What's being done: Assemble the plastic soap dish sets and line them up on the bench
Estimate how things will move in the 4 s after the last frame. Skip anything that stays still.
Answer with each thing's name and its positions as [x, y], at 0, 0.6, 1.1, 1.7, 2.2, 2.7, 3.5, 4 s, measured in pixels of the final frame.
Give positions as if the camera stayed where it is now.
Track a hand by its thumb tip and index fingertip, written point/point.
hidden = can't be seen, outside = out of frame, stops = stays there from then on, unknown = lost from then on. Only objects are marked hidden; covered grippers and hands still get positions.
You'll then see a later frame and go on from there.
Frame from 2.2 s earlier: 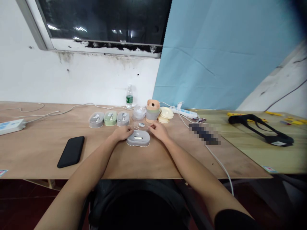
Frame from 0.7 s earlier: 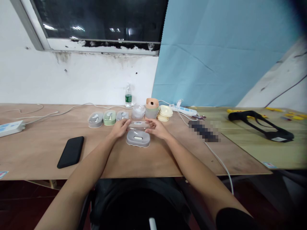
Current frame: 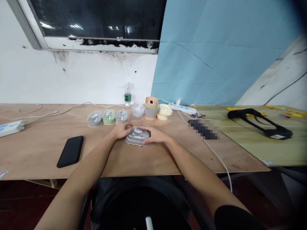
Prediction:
gray soap dish: [137, 137] [138, 135] [138, 134] [138, 130] [130, 118] [115, 117] [95, 114] [94, 114]
clear plastic lid: [138, 133] [138, 131] [138, 130] [138, 127] [130, 116] [115, 114] [95, 112] [94, 111]
left hand: [134, 128]/[133, 127] [134, 127]/[132, 125] [134, 126]/[132, 125] [133, 123]/[133, 123] [123, 116]/[123, 113] unknown
right hand: [143, 145]/[137, 127] [143, 143]/[137, 125] [143, 143]/[139, 124] [143, 138]/[138, 121] [142, 134]/[145, 113] [159, 117]/[163, 110] [165, 118]/[172, 111] [164, 118]/[170, 111]

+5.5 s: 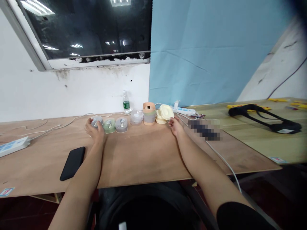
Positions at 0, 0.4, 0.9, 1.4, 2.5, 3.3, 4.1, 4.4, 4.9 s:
cream soap dish base: [166, 112] [162, 113] [141, 138] [141, 139] [139, 143] [139, 143] hidden hidden hidden
peach soap dish tray: [149, 107] [149, 107] [149, 107] [149, 106] [138, 130] [138, 137] stops
clear plastic lid: [136, 115] [136, 115] [136, 115] [136, 115] [136, 115] [137, 115] [136, 120] [136, 125] [138, 132]
left hand: [98, 122]/[90, 118] [104, 123]/[102, 118] [139, 139]/[139, 135] [138, 138]/[137, 135] [132, 130]/[128, 122] [130, 135]/[131, 132] [128, 129]/[126, 122] [127, 127]/[125, 120] [130, 130]/[130, 127]
right hand: [170, 118]/[173, 116] [165, 118]/[165, 117] [147, 126]/[147, 122] [150, 112]/[148, 111] [144, 127]/[145, 123] [140, 122]/[141, 120] [144, 126]/[147, 126] [145, 126]/[146, 131] [146, 127]/[149, 135]

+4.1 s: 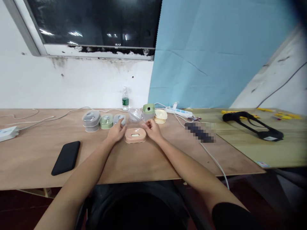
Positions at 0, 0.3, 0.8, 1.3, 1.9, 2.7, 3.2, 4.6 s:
peach soap dish tray: [135, 135] [135, 135] [136, 135] [136, 136] [136, 136] [136, 135] [125, 118] [106, 116]
clear plastic lid: [135, 117] [135, 123] [136, 130] [136, 132] [136, 132] [136, 131] [125, 116] [106, 114]
left hand: [126, 126]/[124, 119] [126, 123]/[124, 116] [128, 127]/[128, 124] [127, 129]/[128, 127] [128, 128]/[129, 131] [131, 144]/[130, 124] [124, 127]/[117, 112] [111, 122]/[102, 114]
right hand: [143, 124]/[145, 124] [144, 124]/[145, 129] [144, 125]/[147, 133] [143, 128]/[147, 136] [143, 128]/[147, 136] [143, 128]/[147, 135] [143, 127]/[147, 134] [149, 125]/[150, 128]

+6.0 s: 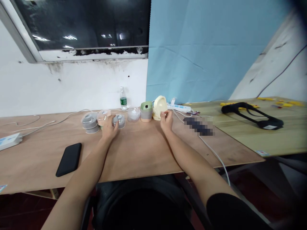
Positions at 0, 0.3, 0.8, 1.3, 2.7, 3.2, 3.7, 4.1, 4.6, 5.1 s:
cream soap dish base: [160, 106] [135, 126] [133, 138] [133, 138] [133, 138] [133, 138] [133, 138] [133, 138] hidden hidden
green soap dish tray: [146, 106] [146, 106] [146, 106] [148, 104] [134, 127] [135, 135] stops
left hand: [118, 122]/[116, 115] [126, 126]/[125, 120] [127, 128]/[126, 123] [128, 128]/[127, 126] [128, 126]/[127, 122] [128, 131]/[128, 133] [129, 129]/[129, 131] [128, 130]/[129, 131] stops
right hand: [162, 113]/[163, 113] [145, 125]/[145, 125] [146, 119]/[146, 116] [149, 111]/[149, 109] [141, 123]/[145, 130] [141, 129]/[145, 134] [143, 128]/[147, 133] [143, 128]/[147, 133] [137, 123]/[140, 125] [134, 116]/[134, 115]

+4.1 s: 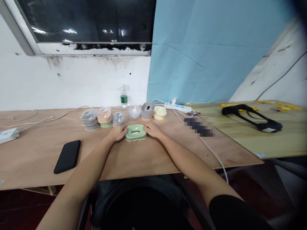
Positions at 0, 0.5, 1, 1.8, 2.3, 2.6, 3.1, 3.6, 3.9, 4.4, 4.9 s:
clear plastic lid: [134, 112] [134, 112] [133, 112] [138, 113] [132, 121] [133, 121] [134, 124] [134, 128] stops
left hand: [128, 129]/[129, 129] [128, 130]/[129, 130] [128, 130]/[129, 130] [128, 130]/[128, 128] [128, 123]/[124, 115] [127, 123]/[123, 114] [127, 122]/[126, 117] [128, 124]/[126, 123] [128, 125]/[127, 124] [129, 125]/[127, 126] [130, 126]/[128, 129]
right hand: [144, 127]/[147, 132] [138, 122]/[140, 123] [135, 114]/[135, 113] [143, 119]/[146, 119] [141, 126]/[142, 124] unknown

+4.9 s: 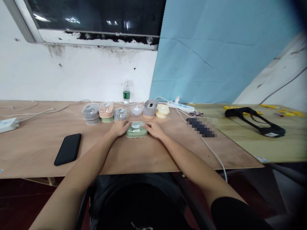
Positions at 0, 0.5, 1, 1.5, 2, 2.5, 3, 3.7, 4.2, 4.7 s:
green soap dish tray: [137, 130] [138, 130] [140, 127] [140, 124] [126, 110] [119, 111] stops
clear plastic lid: [137, 127] [137, 126] [140, 124] [140, 122] [126, 107] [119, 109] stops
cream soap dish base: [163, 109] [163, 109] [163, 109] [163, 109] [163, 109] [163, 109] [163, 109] [163, 109] [166, 110] [145, 119]
left hand: [132, 122]/[130, 125] [132, 124]/[132, 122] [135, 136]/[136, 119] [135, 133]/[137, 117] [126, 120]/[120, 106] [122, 118]/[114, 109] [123, 117]/[118, 109] [132, 127]/[132, 123] [133, 127]/[132, 124] [133, 125]/[130, 114]
right hand: [142, 125]/[146, 130] [144, 122]/[144, 125] [149, 119]/[148, 124] [145, 122]/[148, 125] [145, 123]/[147, 121] [145, 124]/[147, 123] [146, 123]/[147, 123] [163, 116]/[166, 111] [167, 116]/[170, 114] [156, 115]/[155, 115]

